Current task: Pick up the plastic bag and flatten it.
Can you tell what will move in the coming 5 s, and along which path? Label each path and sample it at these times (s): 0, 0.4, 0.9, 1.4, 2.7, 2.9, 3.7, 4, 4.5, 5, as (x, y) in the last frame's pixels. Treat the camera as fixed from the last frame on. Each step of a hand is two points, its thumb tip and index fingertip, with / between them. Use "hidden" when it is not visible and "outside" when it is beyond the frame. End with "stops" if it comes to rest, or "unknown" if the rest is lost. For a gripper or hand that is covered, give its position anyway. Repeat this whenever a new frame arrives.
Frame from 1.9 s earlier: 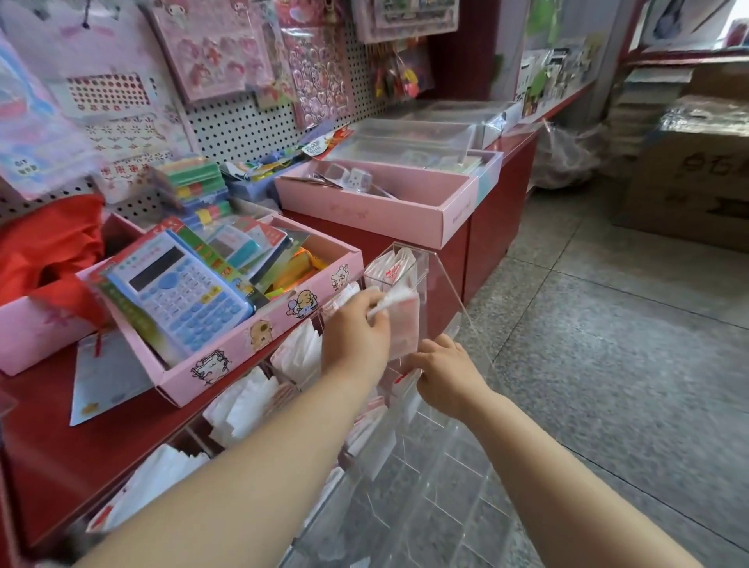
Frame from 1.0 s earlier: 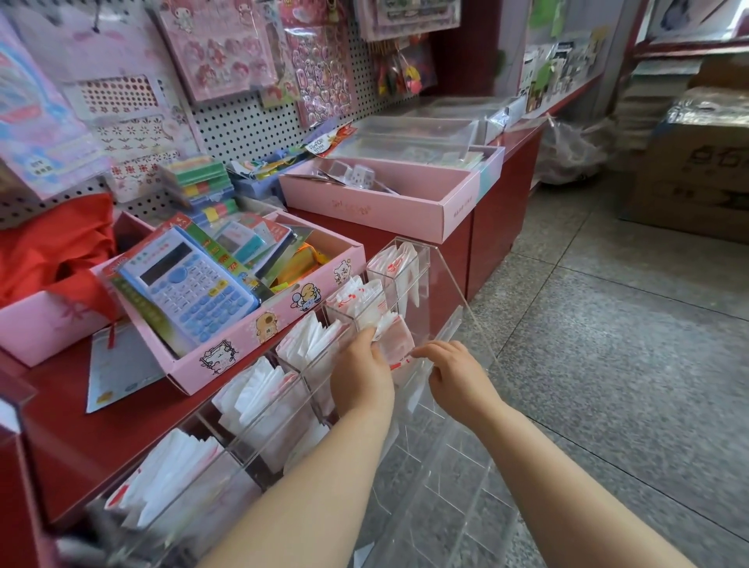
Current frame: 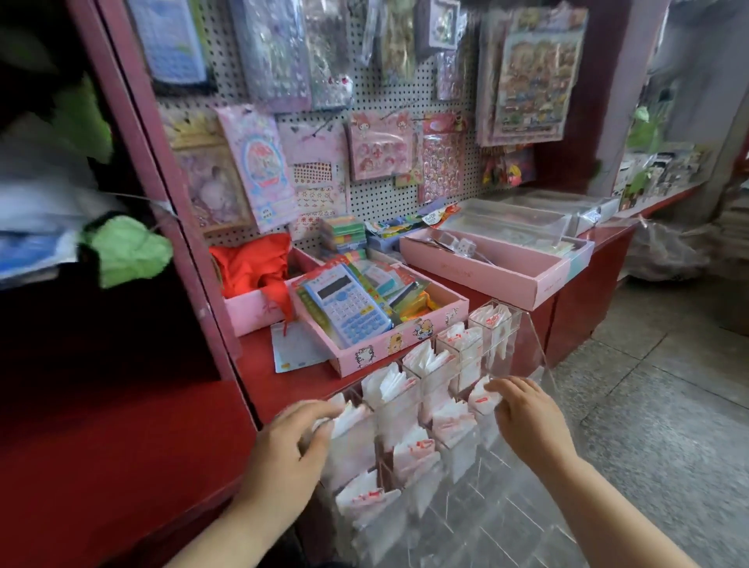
white plastic bag with red print: hidden outside outside outside outside outside outside outside (12, 566) outside
left hand: (336, 424)/(356, 395) outside/(4, 558) outside outside outside outside outside outside outside outside
right hand: (506, 396)/(485, 378) (230, 389)/(231, 380) outside outside outside outside/(0, 537) (94, 447)/(101, 403) (24, 473)/(33, 431) outside/(11, 419) (14, 547)/(4, 541)

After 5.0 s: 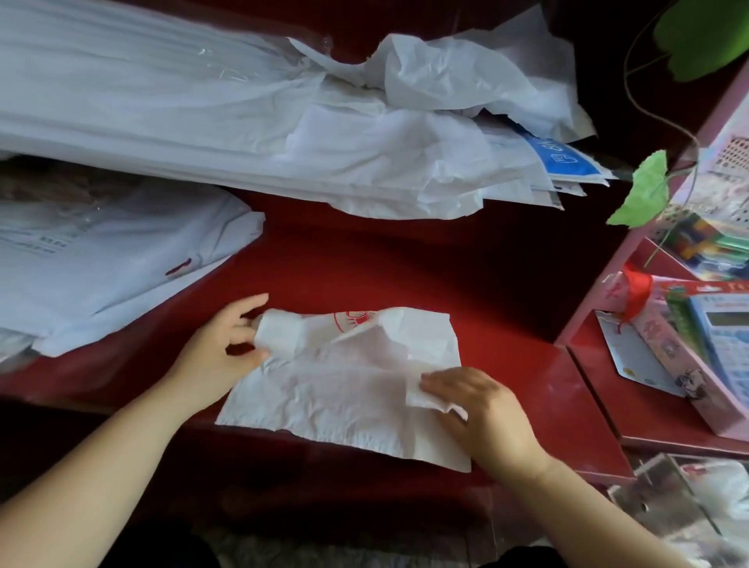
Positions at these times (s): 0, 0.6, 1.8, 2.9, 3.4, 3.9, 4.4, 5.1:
white plastic bag with red print: (353, 377) (366, 392) (379, 398) (469, 506) (439, 457) (347, 314) (360, 357) (372, 367)
left hand: (267, 353)/(272, 294) (203, 350)/(237, 327) (311, 336)/(304, 332) outside/(332, 449) (301, 398)/(305, 430) (265, 307)/(276, 322) (368, 415)/(323, 447) (266, 359)/(279, 337)
right hand: (435, 401)/(418, 386) (476, 346)/(472, 365) (455, 337)/(453, 357) (690, 292)/(711, 367) (562, 347)/(562, 355) (436, 319)/(430, 296) (474, 343)/(454, 313) (417, 454)/(407, 433)

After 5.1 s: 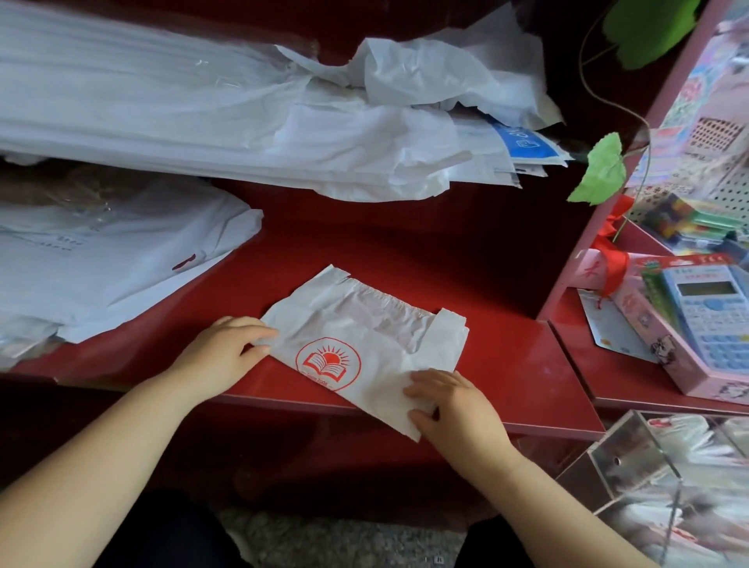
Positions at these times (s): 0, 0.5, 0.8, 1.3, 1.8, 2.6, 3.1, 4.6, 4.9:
white plastic bag with red print: (365, 345) (373, 362) (374, 359) (392, 354) (415, 381) (409, 362) (414, 366) (385, 392) (396, 363)
left hand: (267, 340)/(279, 321) (278, 390)/(288, 386) (291, 362)/(286, 371) (317, 380)/(314, 377) (312, 429)/(335, 377) (310, 334)/(304, 340) (364, 350)/(346, 340) (297, 417)/(345, 398) (332, 406)/(356, 388)
right hand: (406, 417)/(397, 400) (429, 440)/(424, 411) (424, 428)/(426, 402) (426, 359)/(416, 374) (484, 434)/(485, 391) (505, 342)/(506, 356) (483, 331)/(488, 335) (451, 343)/(439, 314) (444, 386)/(414, 344)

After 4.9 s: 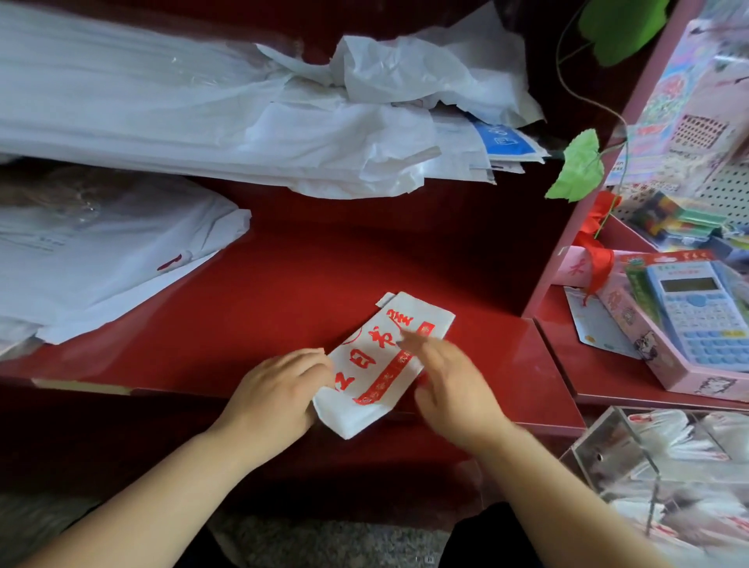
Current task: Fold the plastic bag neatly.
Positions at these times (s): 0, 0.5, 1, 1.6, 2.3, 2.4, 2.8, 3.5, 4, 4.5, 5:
white plastic bag with red print: (377, 361) (402, 342) (397, 340) (394, 328) (393, 341) (390, 337) (388, 359) (380, 364) (385, 373) (400, 430) (660, 496)
left hand: (312, 404)/(336, 386) (389, 396)/(380, 365) (369, 335)/(352, 308) (400, 371)/(406, 318) (385, 375)/(391, 383) (388, 369)/(392, 379) (372, 398)/(376, 375) (360, 342)/(349, 320) (411, 442)/(387, 326) (381, 423)/(396, 415) (622, 461)/(647, 478)
right hand: (424, 383)/(396, 342) (425, 359)/(446, 395) (422, 327)/(419, 342) (413, 336)/(412, 341) (426, 333)/(427, 341) (425, 325)/(430, 321) (421, 391)/(408, 371) (419, 335)/(418, 344) (398, 364)/(387, 337) (424, 432)/(405, 424) (679, 517)/(687, 514)

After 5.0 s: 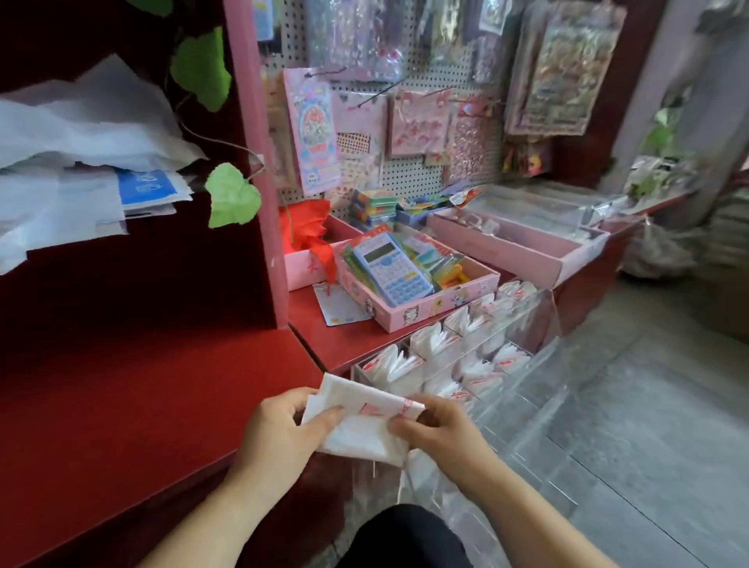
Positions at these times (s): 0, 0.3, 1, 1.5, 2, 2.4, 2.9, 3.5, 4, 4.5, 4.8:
white plastic bag with red print: (363, 420) (473, 331) (541, 327) (547, 330) (542, 345) (542, 345) hidden hidden hidden hidden hidden
white plastic bag with red print: (88, 123) (88, 123) (88, 123) (88, 123) (88, 123) (88, 123) (88, 123) (50, 129) (12, 166) (113, 405) (87, 463)
left hand: (340, 410)/(344, 415) (455, 313)/(450, 324) (528, 323)/(533, 306) (534, 314)/(535, 306) (526, 340)/(527, 330) (515, 329)/(525, 323) (213, 420)/(223, 404) outside/(8, 525) outside/(21, 566) outside outside
right hand: (386, 424)/(382, 421) (521, 368)/(513, 350) (507, 365)/(543, 344) (506, 366)/(545, 345) (506, 366)/(543, 344) (519, 371)/(544, 347) (359, 284)/(346, 282) (45, 136)/(52, 117) outside/(8, 190) (109, 541)/(71, 542) (134, 546)/(118, 504)

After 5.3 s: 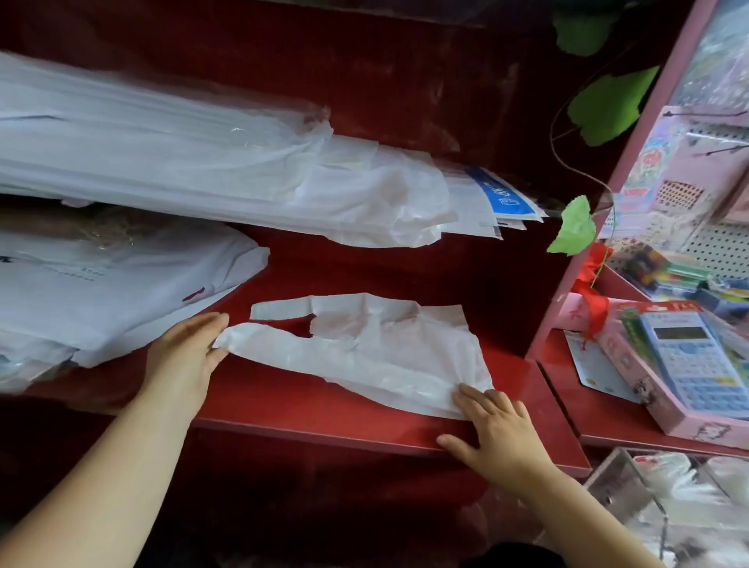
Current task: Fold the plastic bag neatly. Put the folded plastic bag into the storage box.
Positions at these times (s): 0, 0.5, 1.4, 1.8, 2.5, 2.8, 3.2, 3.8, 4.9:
white plastic bag with red print: (386, 351) (391, 343) (388, 343) (389, 345) (381, 353) (355, 366) (366, 376) (377, 382) (383, 379)
left hand: (226, 317)/(225, 313) (260, 318)/(238, 318) (403, 369)/(402, 337) (303, 320)/(296, 294) (342, 309)/(335, 290) (308, 347)/(292, 317) (309, 384)/(286, 355) (223, 475)/(271, 405) (334, 311)/(344, 317)
right hand: (462, 445)/(446, 372) (467, 426)/(453, 368) (426, 377)/(439, 347) (445, 388)/(449, 348) (445, 388)/(444, 341) (425, 374)/(440, 334) (369, 548)/(365, 454) (440, 461)/(419, 426) (466, 380)/(472, 406)

